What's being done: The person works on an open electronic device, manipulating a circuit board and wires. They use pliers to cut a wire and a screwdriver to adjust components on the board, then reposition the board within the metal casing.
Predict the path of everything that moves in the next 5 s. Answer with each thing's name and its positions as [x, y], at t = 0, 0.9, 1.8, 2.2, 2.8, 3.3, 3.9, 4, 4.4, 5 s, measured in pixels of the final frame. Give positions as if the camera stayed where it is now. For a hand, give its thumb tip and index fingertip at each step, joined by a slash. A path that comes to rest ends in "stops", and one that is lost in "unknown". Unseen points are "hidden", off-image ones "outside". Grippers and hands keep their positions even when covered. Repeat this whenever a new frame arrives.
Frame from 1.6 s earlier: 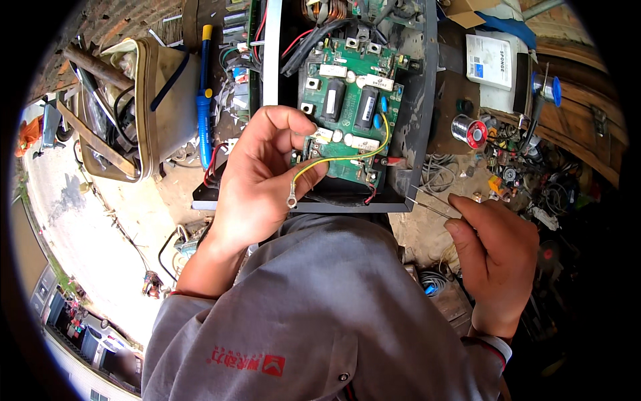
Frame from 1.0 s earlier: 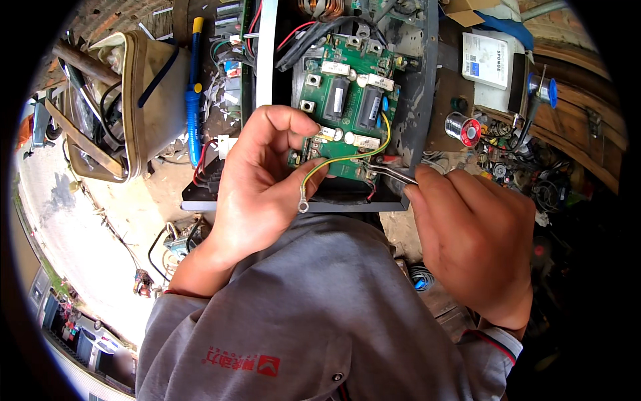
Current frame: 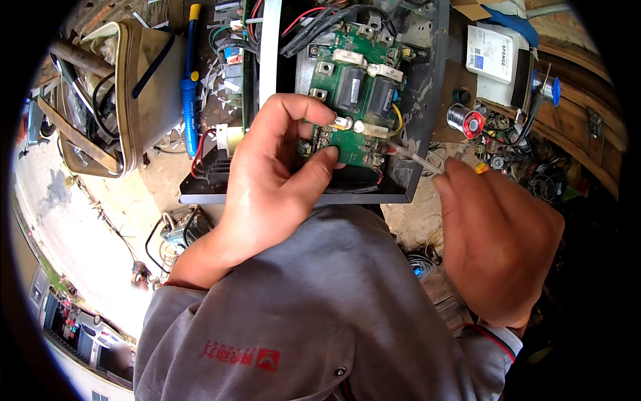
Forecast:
green circuit board with yellow wire: [357, 95] [296, 93] [356, 98] [362, 102] [356, 100] [348, 101] [347, 102] [346, 102] stops
metal tweezers: [421, 160] [417, 86] hidden hidden hidden hidden hidden hidden hidden hidden
left hand: [327, 153]/[323, 112] [268, 158]/[242, 110] [303, 168]/[301, 113] [283, 113]/[293, 80] [319, 111]/[302, 75] [310, 119]/[294, 92] [311, 119]/[293, 91] [311, 118]/[293, 91] [305, 117]/[292, 90] [303, 115]/[290, 88]
right hand: [440, 186]/[449, 166] [413, 97]/[420, 87] [378, 131]/[387, 85] [387, 126]/[393, 79] [383, 130]/[398, 74] [372, 139]/[392, 78] [367, 131]/[392, 71] [367, 131]/[392, 71] [364, 130]/[391, 69] [360, 134]/[389, 72]

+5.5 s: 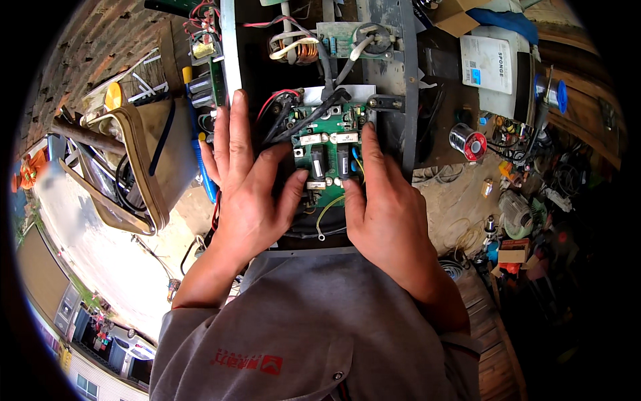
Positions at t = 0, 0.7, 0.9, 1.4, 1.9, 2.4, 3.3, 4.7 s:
green circuit board with yellow wire: [329, 156] [322, 156] [322, 156] [323, 159] [325, 157] [337, 146] stops
left hand: [295, 173]/[283, 148] [289, 175]/[275, 149] [289, 176]/[275, 150] [289, 176]/[276, 152] [292, 173]/[281, 149] [302, 161]/[290, 141] [302, 158]/[289, 139] unknown
right hand: [349, 186]/[372, 122] [342, 188]/[361, 136] [342, 189]/[361, 137] [344, 188]/[361, 140] [347, 183]/[363, 137] [356, 171]/[373, 127] [354, 169]/[371, 124] [374, 169]/[371, 132]

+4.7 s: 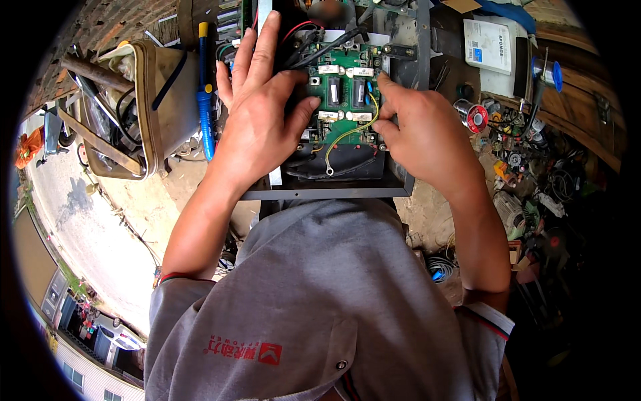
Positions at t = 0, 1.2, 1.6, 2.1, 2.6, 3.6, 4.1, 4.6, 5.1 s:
right hand: [383, 121]/[381, 88] [391, 117]/[383, 81] [388, 145]/[395, 131] [371, 145]/[380, 137] [371, 145]/[376, 134] [373, 152]/[380, 120] stops

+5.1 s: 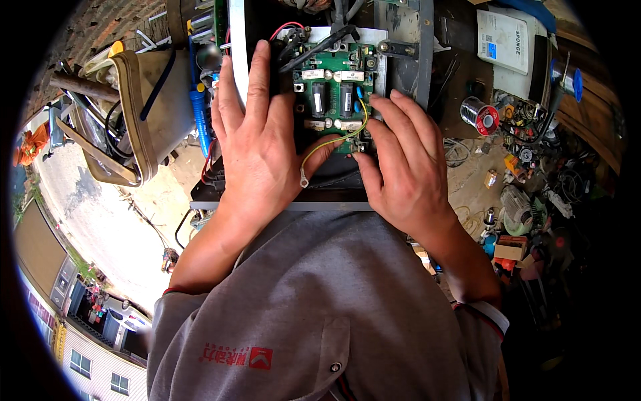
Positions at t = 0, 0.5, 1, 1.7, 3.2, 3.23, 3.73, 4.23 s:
green circuit board with yellow wire: [332, 98] [330, 97] [332, 94] [327, 90] [265, 99] [268, 102] [249, 130] [239, 78]
left hand: [323, 142]/[288, 96] [320, 153]/[283, 104] [318, 156]/[281, 104] [341, 117]/[286, 57] [212, 92]/[286, 29] [216, 84]/[289, 28] [201, 99]/[247, 40] [209, 101]/[263, 35]
right hand: [364, 157]/[374, 125] [364, 154]/[377, 148] [363, 154]/[377, 149] [361, 145]/[365, 132] [379, 151]/[390, 142] [381, 150]/[393, 143] [392, 147]/[402, 141] [393, 144]/[399, 141]

